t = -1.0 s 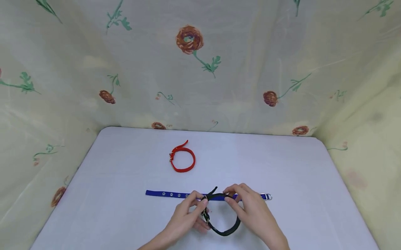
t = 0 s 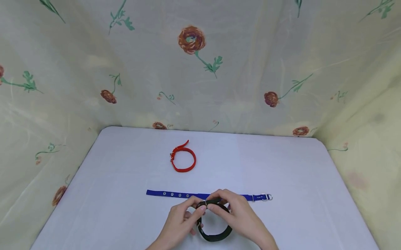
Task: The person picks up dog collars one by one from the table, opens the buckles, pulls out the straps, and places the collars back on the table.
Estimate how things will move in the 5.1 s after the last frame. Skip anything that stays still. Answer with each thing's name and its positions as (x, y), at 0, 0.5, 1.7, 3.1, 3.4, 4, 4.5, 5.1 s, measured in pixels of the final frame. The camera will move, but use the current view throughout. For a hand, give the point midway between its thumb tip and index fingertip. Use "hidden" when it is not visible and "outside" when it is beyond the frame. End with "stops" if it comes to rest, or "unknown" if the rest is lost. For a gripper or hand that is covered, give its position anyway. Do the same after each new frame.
black dog collar: (214, 219) (214, 216) (214, 213) (213, 213) (213, 213) (213, 213) (214, 215) (211, 211)
left hand: (214, 199) (212, 198) (207, 195) (211, 196) (212, 197) (209, 194) (204, 190) (209, 194)
right hand: (213, 197) (210, 197) (214, 195) (212, 196) (212, 197) (213, 196) (217, 197) (218, 191)

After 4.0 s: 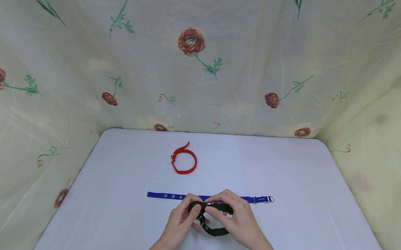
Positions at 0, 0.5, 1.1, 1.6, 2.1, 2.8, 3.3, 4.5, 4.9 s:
black dog collar: (213, 216) (215, 217) (211, 214) (205, 216) (205, 217) (205, 217) (204, 218) (206, 229) (204, 228)
left hand: (209, 196) (205, 193) (209, 196) (213, 202) (216, 207) (216, 206) (213, 198) (210, 200) (210, 202)
right hand: (213, 198) (217, 199) (219, 193) (213, 199) (212, 201) (216, 200) (214, 196) (211, 205) (212, 208)

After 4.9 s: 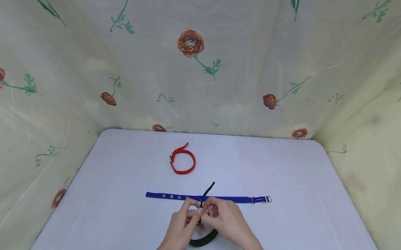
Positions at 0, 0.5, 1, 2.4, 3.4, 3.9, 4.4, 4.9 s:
black dog collar: (203, 228) (203, 226) (205, 230) (204, 225) (208, 217) (210, 214) (208, 215) (211, 212)
right hand: (210, 208) (209, 207) (212, 210) (210, 202) (217, 195) (222, 190) (220, 192) (226, 187)

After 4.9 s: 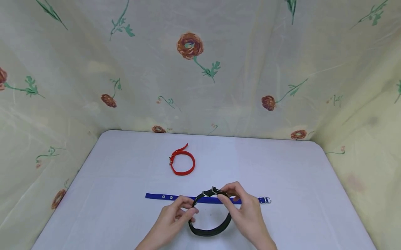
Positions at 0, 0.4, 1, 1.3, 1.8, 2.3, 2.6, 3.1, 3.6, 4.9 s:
black dog collar: (211, 212) (206, 218) (208, 226) (211, 234) (211, 226) (210, 220) (210, 215) (208, 200) (207, 194) (206, 190)
left hand: (205, 201) (206, 199) (201, 199) (196, 197) (186, 191) (177, 188) (171, 185) (162, 179) (163, 182) (164, 182)
right hand: (225, 188) (217, 195) (227, 186) (233, 185) (244, 183) (257, 177) (261, 171) (269, 170) (269, 177) (264, 180)

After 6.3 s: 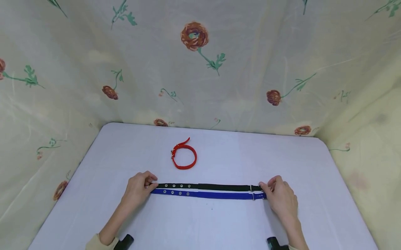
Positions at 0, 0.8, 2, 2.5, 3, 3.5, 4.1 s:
red dog collar: (184, 156) (184, 156) (184, 156) (184, 156) (185, 159) (190, 167) (193, 183)
left hand: (168, 178) (169, 173) (182, 149) (181, 148) (182, 151) (185, 159) (188, 173)
right hand: (268, 181) (267, 180) (205, 150) (200, 151) (202, 154) (204, 160) (208, 174)

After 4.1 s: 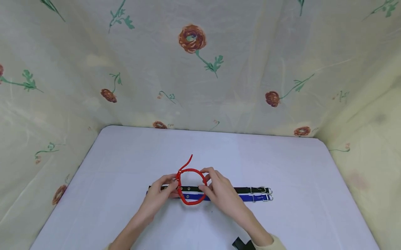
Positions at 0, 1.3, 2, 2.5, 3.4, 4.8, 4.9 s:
red dog collar: (192, 185) (201, 210) (203, 215) (203, 214) (209, 215) stops
left hand: (188, 175) (201, 193) (209, 200) (208, 199) (204, 195) stops
right hand: (207, 176) (209, 196) (207, 200) (208, 198) stops

